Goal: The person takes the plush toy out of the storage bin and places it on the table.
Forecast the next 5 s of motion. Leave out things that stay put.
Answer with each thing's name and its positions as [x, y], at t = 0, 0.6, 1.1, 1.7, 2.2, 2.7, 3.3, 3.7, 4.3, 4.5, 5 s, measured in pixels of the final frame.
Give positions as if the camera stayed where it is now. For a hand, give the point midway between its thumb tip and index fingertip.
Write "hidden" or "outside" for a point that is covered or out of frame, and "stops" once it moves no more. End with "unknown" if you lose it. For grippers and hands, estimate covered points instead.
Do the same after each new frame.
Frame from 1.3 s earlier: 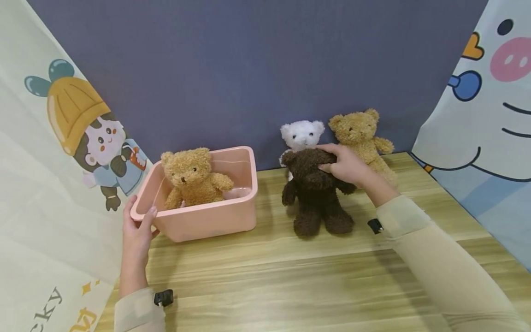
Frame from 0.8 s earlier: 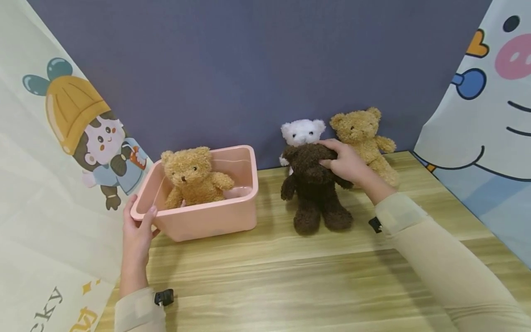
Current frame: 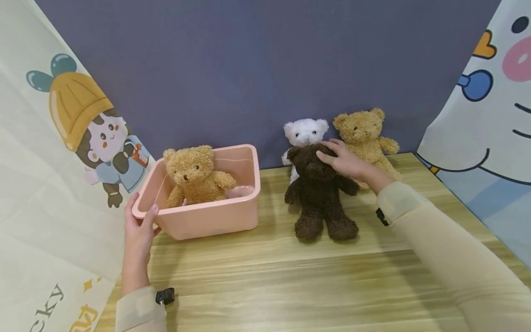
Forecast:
tan teddy bear: [197, 182] [197, 182] [197, 182] [197, 182] [197, 182] [197, 182] [190, 185] [189, 188] [187, 188] [181, 187] [175, 185]
right hand: [321, 146] [318, 131] [295, 110] [250, 115] [214, 127] [178, 149] [174, 165] [178, 174] [175, 177] [169, 177] [168, 177]

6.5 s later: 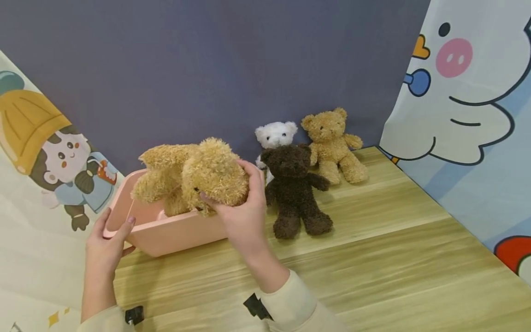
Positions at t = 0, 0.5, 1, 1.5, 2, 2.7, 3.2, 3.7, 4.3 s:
tan teddy bear: [192, 177] [228, 161] [291, 168] [372, 180] [381, 192] [361, 185] [358, 182] [356, 183] [354, 184]
right hand: [215, 177] [265, 161] [333, 167] [413, 179] [391, 171] [363, 154] [357, 148] [351, 152] [344, 153]

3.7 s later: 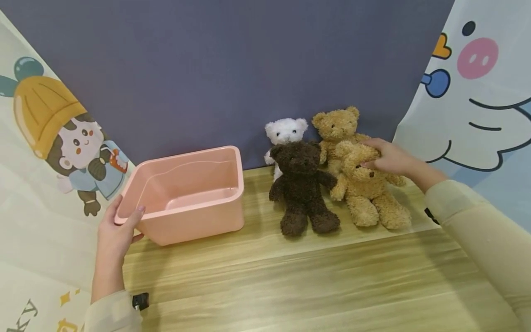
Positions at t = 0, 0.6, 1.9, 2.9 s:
right hand: [363, 152] [355, 153] [358, 146] [350, 144]

